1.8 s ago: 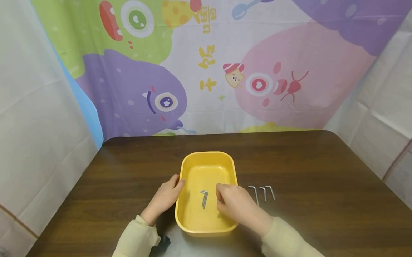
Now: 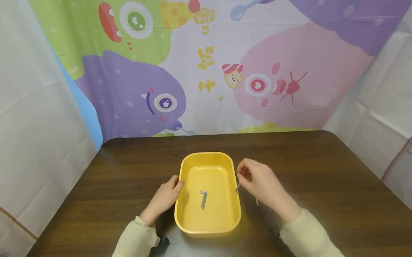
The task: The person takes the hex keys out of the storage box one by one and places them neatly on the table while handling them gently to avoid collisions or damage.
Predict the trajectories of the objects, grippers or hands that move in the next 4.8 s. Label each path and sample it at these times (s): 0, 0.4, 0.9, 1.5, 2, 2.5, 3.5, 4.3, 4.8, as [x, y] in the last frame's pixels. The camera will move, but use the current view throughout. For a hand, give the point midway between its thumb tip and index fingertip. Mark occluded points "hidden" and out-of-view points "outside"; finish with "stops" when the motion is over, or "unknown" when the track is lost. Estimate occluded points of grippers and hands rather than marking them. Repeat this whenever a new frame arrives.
long silver hex key: [238, 187] [256, 180] [271, 180] [281, 188] [281, 190] stops
right hand: [237, 172] [249, 165] [261, 168] [271, 176] [271, 178] stops

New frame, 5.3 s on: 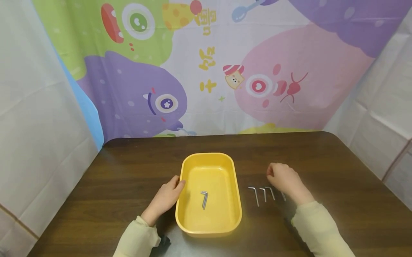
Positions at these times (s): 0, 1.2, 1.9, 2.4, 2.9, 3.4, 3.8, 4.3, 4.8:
thin silver hex key: [206, 200] [206, 200] [206, 200] hidden hidden hidden hidden [213, 193] [224, 189]
right hand: [264, 173] [221, 180] [203, 194] [203, 193] [206, 192] [206, 191] [208, 191] [213, 188] [218, 181]

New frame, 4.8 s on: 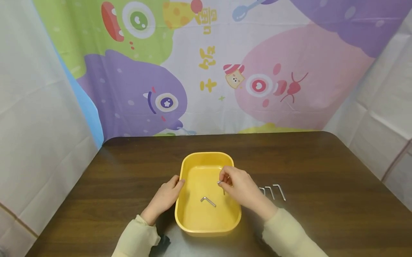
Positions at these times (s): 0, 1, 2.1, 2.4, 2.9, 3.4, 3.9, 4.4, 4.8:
thin silver hex key: [223, 188] [253, 172] [289, 191] [290, 192] [291, 193] [290, 191] stops
right hand: [218, 180] [250, 165] [282, 177] [283, 179] [282, 180] [267, 172] [235, 168] [208, 183] [198, 193]

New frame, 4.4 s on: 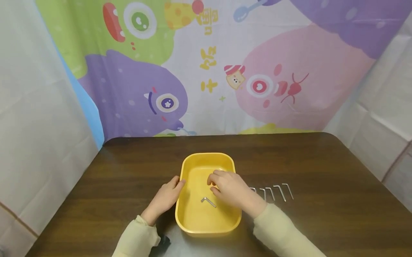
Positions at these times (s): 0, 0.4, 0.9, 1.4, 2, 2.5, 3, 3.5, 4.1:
thick silver hex key: [209, 201] [209, 203] [208, 206] [207, 208] [211, 206] [218, 195] [234, 178] [260, 168] hidden
right hand: [208, 183] [198, 193] [200, 196] [205, 199] [212, 201] [219, 191] [234, 175] [256, 164] unknown

